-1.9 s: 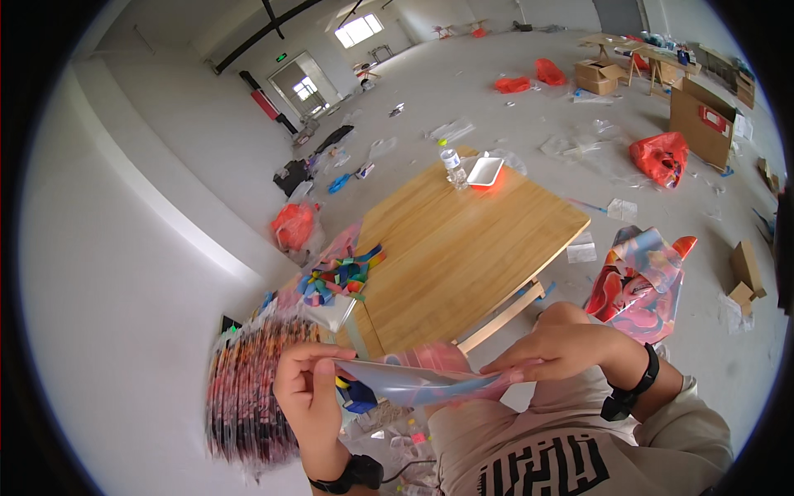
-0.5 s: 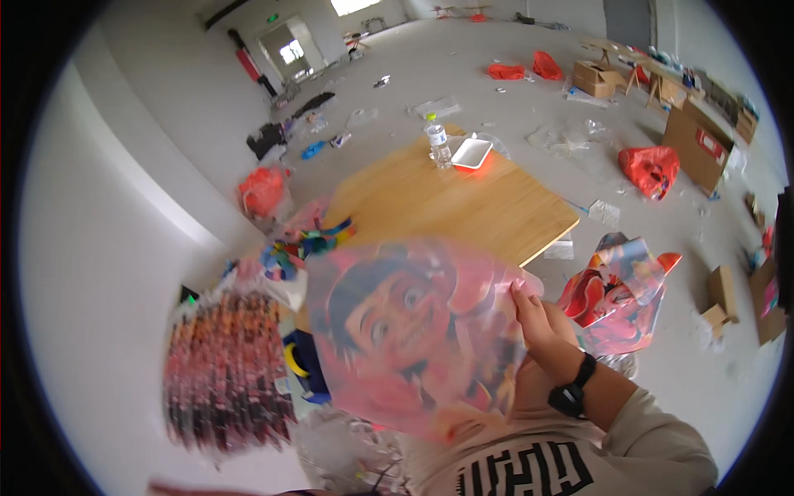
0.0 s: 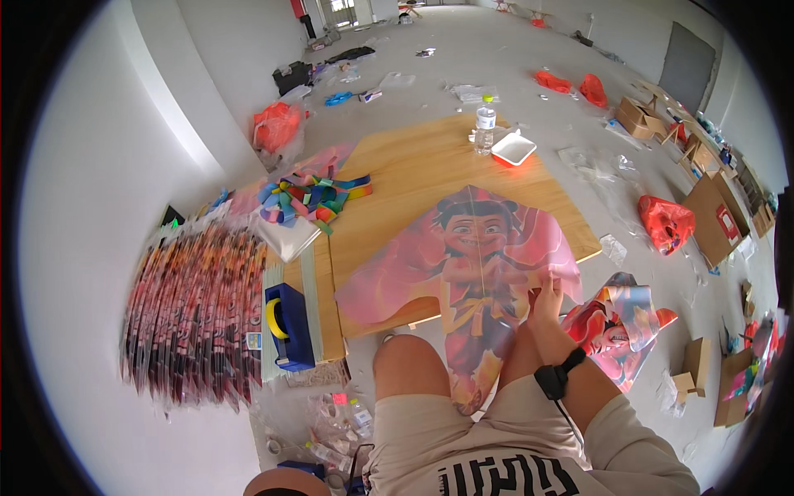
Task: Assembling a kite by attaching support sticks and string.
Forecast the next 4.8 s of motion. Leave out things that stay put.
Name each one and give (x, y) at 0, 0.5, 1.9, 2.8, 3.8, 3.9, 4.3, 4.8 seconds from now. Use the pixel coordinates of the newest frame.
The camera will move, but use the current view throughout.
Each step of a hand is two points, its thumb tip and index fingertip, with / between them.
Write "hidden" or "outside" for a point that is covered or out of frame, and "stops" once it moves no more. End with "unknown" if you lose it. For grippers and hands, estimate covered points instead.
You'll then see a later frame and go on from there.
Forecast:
pink cartoon-printed kite sheet: (474, 270) (466, 257) (467, 247) stops
thin white kite stick: hidden hidden hidden hidden (313, 307) (317, 303) (516, 291) (518, 280)
right hand: (545, 273)/(543, 269) (552, 277)/(553, 269) (526, 312)/(518, 311) (523, 313)/(516, 313) (521, 314)/(513, 314) (520, 314)/(512, 313) (471, 366)/(458, 349) (475, 351)/(464, 355)

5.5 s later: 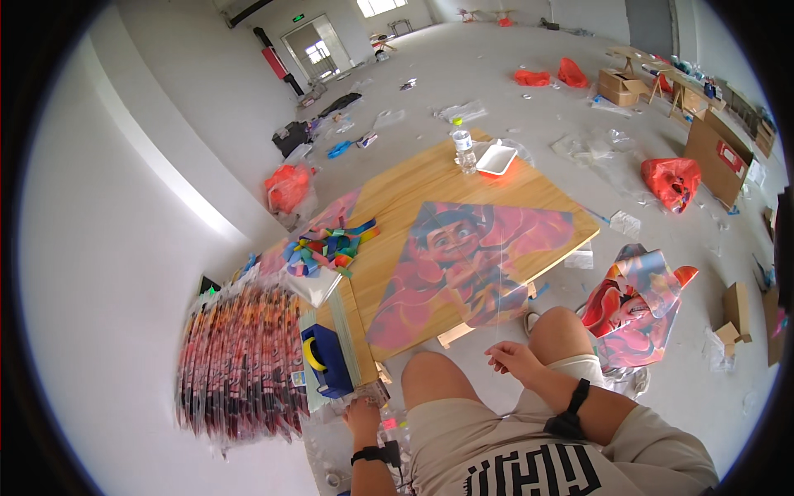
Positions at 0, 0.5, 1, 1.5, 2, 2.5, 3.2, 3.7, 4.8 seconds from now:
thin white kite stick: (500, 279) (503, 280) (497, 279) (503, 266) (602, 325) (624, 333) (637, 299) (624, 284) (605, 236)
left hand: (371, 403)/(368, 400) (374, 397)/(370, 397) (356, 389)/(356, 393) (370, 396)/(378, 403) (437, 423)/(436, 417) (441, 416)/(439, 414) (444, 419)/(441, 414) (446, 417)/(446, 414) (465, 407)/(459, 405)
right hand: (493, 352)/(487, 356) (492, 351)/(486, 355) (489, 352)/(482, 356) (490, 352)/(483, 355) (511, 387)/(496, 392) (499, 402)/(484, 406) (495, 400)/(482, 402) (494, 394)/(481, 397) (474, 400)/(473, 391)

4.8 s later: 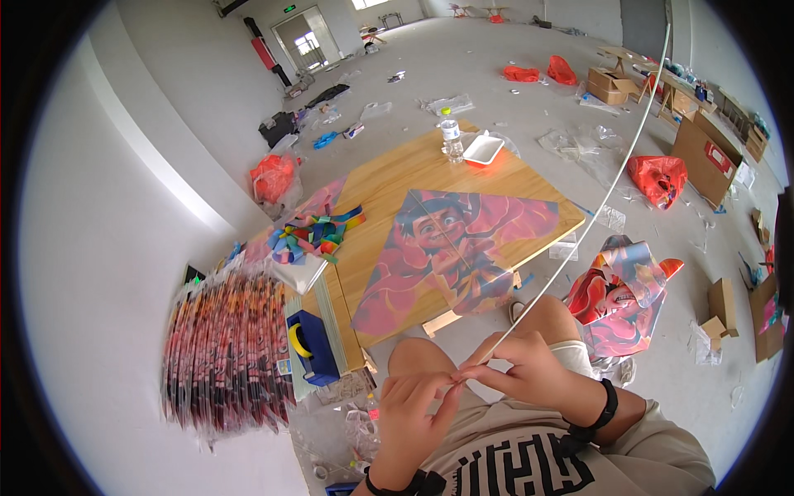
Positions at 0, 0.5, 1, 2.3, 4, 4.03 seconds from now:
thin white kite stick: (595, 217) (471, 248) (478, 268) (461, 276) (482, 249) (479, 252)
left hand: (457, 387)/(451, 385) (458, 366)/(458, 372) (470, 352)/(462, 355) (434, 272)/(435, 274) (503, 349)/(506, 338) (504, 350)/(506, 341)
right hand: (467, 378)/(465, 370) (463, 364)/(463, 362) (488, 340)/(486, 331) (501, 286)/(500, 281) (501, 283)/(495, 281) (500, 287)/(494, 285)

